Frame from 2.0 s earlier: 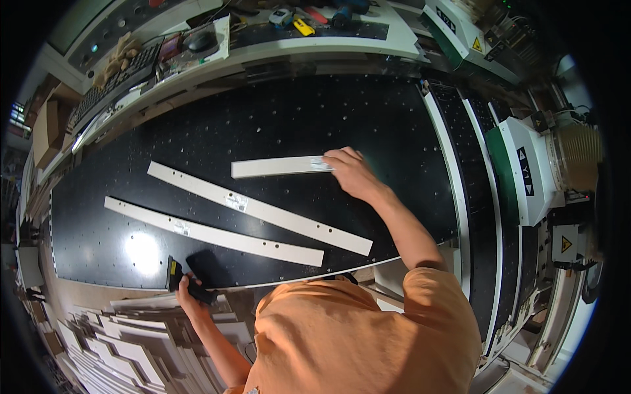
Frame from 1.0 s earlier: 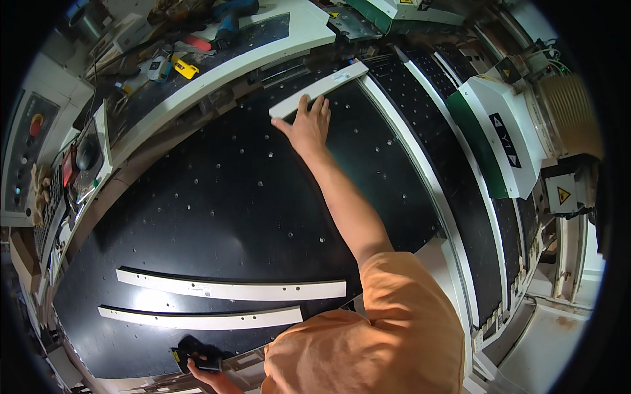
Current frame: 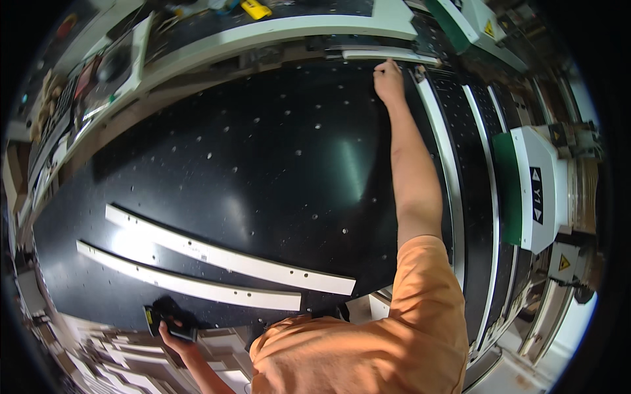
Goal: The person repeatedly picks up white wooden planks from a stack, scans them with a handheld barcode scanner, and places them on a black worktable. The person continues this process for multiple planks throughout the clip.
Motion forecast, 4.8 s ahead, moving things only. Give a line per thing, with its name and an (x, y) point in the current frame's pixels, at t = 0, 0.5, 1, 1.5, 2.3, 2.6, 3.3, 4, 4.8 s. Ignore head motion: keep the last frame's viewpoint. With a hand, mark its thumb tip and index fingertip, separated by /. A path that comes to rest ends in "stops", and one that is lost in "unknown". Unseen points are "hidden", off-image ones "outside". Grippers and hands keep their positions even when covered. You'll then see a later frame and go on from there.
black handheld barcode scanner: (165, 323) (179, 322) (235, 350) outside outside outside outside outside (478, 387)
short white plank with label: (390, 56) (356, 85) (356, 85) hidden hidden hidden hidden hidden hidden
white plank with drilled holes: (223, 258) (223, 258) (214, 336) outside outside outside outside outside outside
white plank with drilled holes: (181, 285) (181, 285) (196, 351) outside outside outside outside outside (475, 393)
left hand: (159, 322)/(169, 315) (177, 318)/(185, 311) (243, 356)/(242, 339) outside outside outside outside outside (475, 389)/(477, 386)
right hand: (375, 70)/(377, 69) (282, 270)/(276, 214) (305, 350)/(290, 337) outside outside outside outside outside outside

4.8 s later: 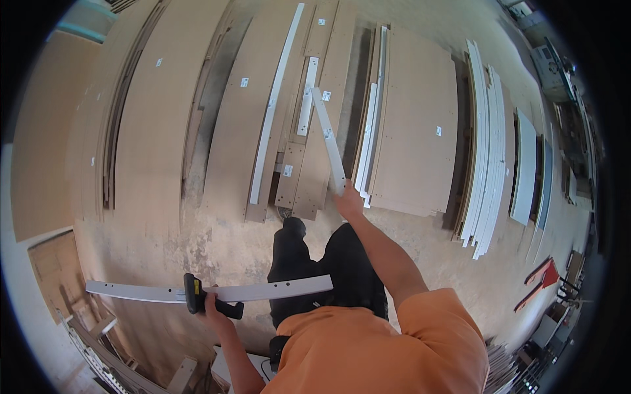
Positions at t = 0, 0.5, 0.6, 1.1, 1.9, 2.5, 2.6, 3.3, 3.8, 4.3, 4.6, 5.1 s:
black handheld barcode scanner: (200, 296) (192, 245) (198, 234) (228, 224) (328, 172) (277, 217) (282, 222) (337, 251) (456, 323) outside outside outside
white plank with drilled holes: (329, 141) (310, 135) (318, 120) (318, 87) (313, 92) (313, 92) (313, 92) (313, 92) (313, 92) hidden hidden hidden
white plank with drilled holes: (207, 295) (186, 217) (193, 197) (228, 170) (328, 139) (370, 137) (372, 135) (365, 144) (365, 144) hidden hidden hidden
left hand: (210, 295)/(199, 288) (202, 245)/(194, 236) (210, 235)/(204, 229) (242, 224)/(232, 217) (331, 180)/(328, 179) (283, 224)/(276, 226) (287, 229)/(281, 230) (336, 264)/(327, 255) (449, 332)/(446, 322) outside outside outside
right hand: (337, 195)/(348, 181) (312, 192)/(327, 175) (317, 181)/(331, 162) (307, 134)/(321, 123) (331, 241)/(343, 235) (352, 193)/(362, 191) (349, 185)/(356, 177) (346, 259)/(348, 262) (389, 337)/(385, 336) (375, 356)/(372, 353) (379, 367)/(380, 364) outside/(381, 393)

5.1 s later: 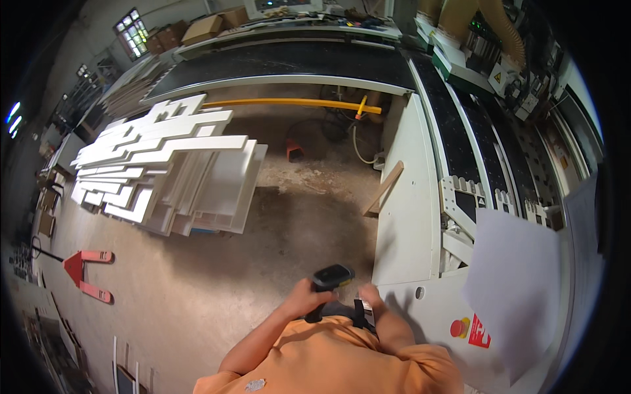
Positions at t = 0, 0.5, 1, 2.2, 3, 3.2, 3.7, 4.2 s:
black handheld barcode scanner: (329, 282) (346, 131) (300, 110) (268, 64) (284, 69) (280, 73) (280, 75) (302, 81)
short white plank with label: (373, 44) (373, 44) (373, 44) (373, 44) (373, 44) (373, 44) (370, 48) (291, 86)
yellow air blow gun: (361, 108) (361, 108) (362, 110) (291, 41) hidden hidden hidden hidden
left hand: (331, 296)/(327, 293) (354, 130)/(352, 139) (304, 110)/(303, 114) (273, 63)/(274, 66) (287, 67)/(286, 72) (281, 72)/(281, 75) (282, 74)/(284, 79) (311, 79)/(309, 85)
right hand: (357, 291)/(360, 297) (339, 199)/(342, 204) (358, 134)/(370, 135) (315, 85)/(311, 92) (390, 125)/(393, 125) (411, 84)/(415, 85) (371, 52)/(375, 49) (316, 86)/(312, 87)

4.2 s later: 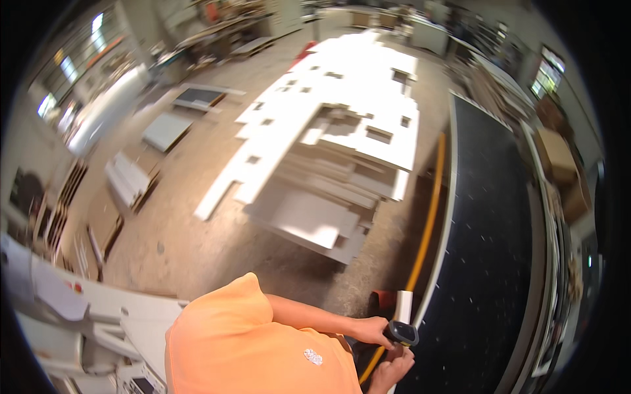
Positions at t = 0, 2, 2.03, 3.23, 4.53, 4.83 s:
black handheld barcode scanner: (400, 334) (107, 184) (108, 182) (138, 148) (176, 149) (211, 141)
short white plank with label: (403, 313) (145, 129) (146, 129) (166, 144) hidden hidden
left hand: (391, 349)/(391, 342) (110, 184)/(110, 189) (111, 181)/(111, 186) (140, 143)/(139, 147) (169, 151)/(174, 152) (201, 144)/(207, 146)
right hand: (393, 353)/(397, 345) (153, 129)/(150, 135) (154, 129)/(151, 135) (176, 152)/(178, 153) (187, 208)/(191, 215) (213, 147)/(221, 145)

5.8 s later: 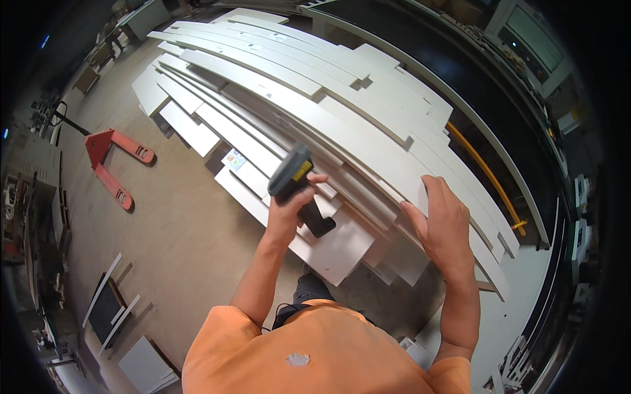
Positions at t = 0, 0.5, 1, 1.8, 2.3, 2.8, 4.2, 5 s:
black handheld barcode scanner: (295, 182) (427, 249) (516, 293) (532, 258) (543, 213) (536, 172) (509, 95) (511, 98)
long plain white plank with label: (320, 120) (489, 288) (522, 290) (519, 205) (534, 192) (526, 156) (529, 135) (526, 131)
left hand: (308, 191)/(315, 183) (433, 248)/(433, 238) (515, 306)/(514, 296) (536, 269)/(533, 264) (545, 225)/(543, 221) (540, 182)/(537, 179) (514, 101)/(508, 93) (516, 102)/(511, 98)
right hand: (408, 206)/(424, 187) (506, 319)/(522, 311) (519, 306)/(532, 294) (541, 251)/(546, 236) (541, 211)/(545, 197) (534, 177)/(537, 164) (547, 187)/(546, 176) (547, 187)/(547, 176)

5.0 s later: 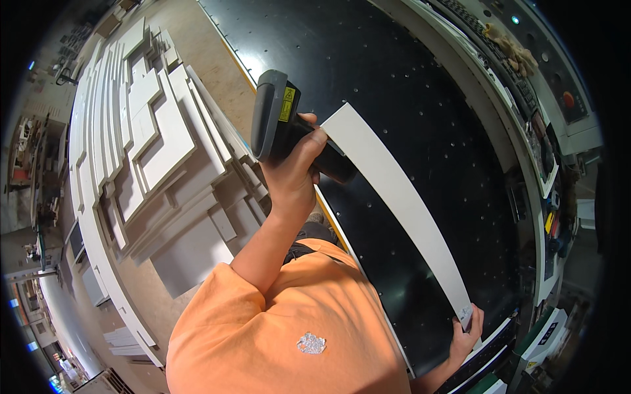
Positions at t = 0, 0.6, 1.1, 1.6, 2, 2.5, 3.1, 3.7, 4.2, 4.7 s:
black handheld barcode scanner: (282, 122) (272, 104) (280, 99) (319, 136) (336, 136) (298, 137) (278, 131) (274, 125) (282, 128) (286, 138)
long plain white plank with label: (414, 212) (406, 200) (403, 198) (422, 273) (429, 335) (488, 233) (506, 217) (513, 228) (516, 234) (516, 235)
left hand: (321, 133)/(309, 117) (306, 114)/(296, 105) (309, 109)/(303, 103) (332, 133)/(327, 133) (344, 137)/(341, 138) (303, 133)/(305, 139) (279, 123)/(282, 132) (276, 116)/(278, 123) (284, 123)/(284, 127) (291, 134)/(291, 139)
right hand: (456, 322)/(471, 305) (454, 323)/(470, 306) (444, 320)/(459, 303) (380, 337)/(389, 333) (435, 333)/(443, 335) (475, 257)/(491, 251) (510, 247)/(512, 243) (513, 247)/(516, 248) stops

